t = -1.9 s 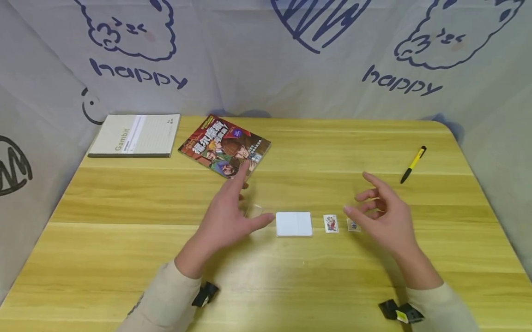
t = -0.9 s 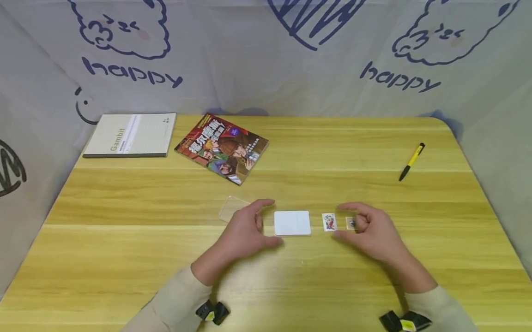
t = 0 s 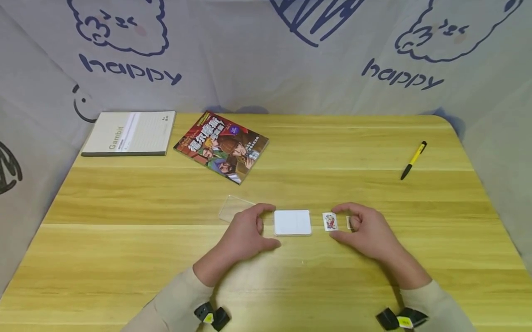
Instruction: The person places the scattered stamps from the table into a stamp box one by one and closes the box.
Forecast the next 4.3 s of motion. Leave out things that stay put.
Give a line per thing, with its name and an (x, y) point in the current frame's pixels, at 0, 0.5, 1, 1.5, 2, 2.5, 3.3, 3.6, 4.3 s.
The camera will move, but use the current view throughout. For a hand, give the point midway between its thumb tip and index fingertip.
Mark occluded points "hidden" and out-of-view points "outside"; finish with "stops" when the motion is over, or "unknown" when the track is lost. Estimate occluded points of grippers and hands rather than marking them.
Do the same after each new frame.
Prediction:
white stamp with red picture: (330, 221) (330, 222) (329, 221) (309, 221) (295, 221) (288, 221) stops
right hand: (326, 220) (325, 221) (323, 220) (306, 220) (292, 220) (286, 220) (284, 221) (285, 220) (321, 218)

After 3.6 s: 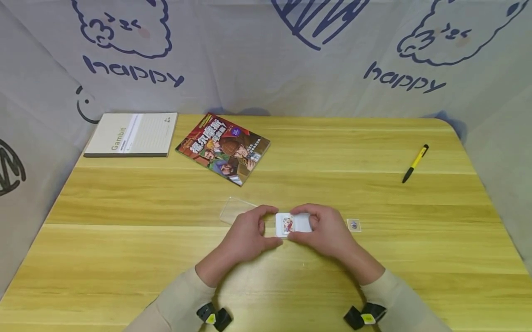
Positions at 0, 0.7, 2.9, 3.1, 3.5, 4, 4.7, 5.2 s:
small tan stamp with blue emblem: (354, 225) hidden (342, 224) (334, 224) (320, 223) (309, 223) stops
right hand: (287, 222) (322, 220) (336, 222) (329, 222) (316, 222) (307, 222) stops

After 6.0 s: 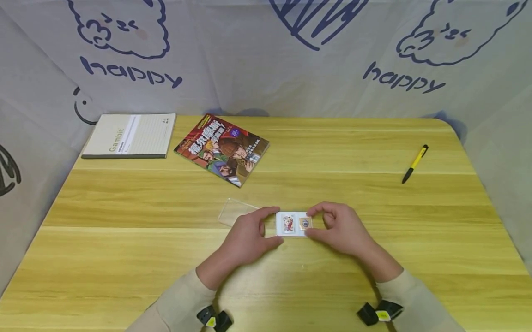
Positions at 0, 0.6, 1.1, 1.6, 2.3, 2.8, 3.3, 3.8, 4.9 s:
clear plastic box lid: (235, 213) (235, 213) (235, 213) (240, 216) (241, 219) (243, 217) (258, 211) (288, 214) (294, 223)
left hand: (278, 221) (278, 221) (263, 218) (237, 212) (236, 215) (239, 215) (253, 210) (281, 212) (287, 221)

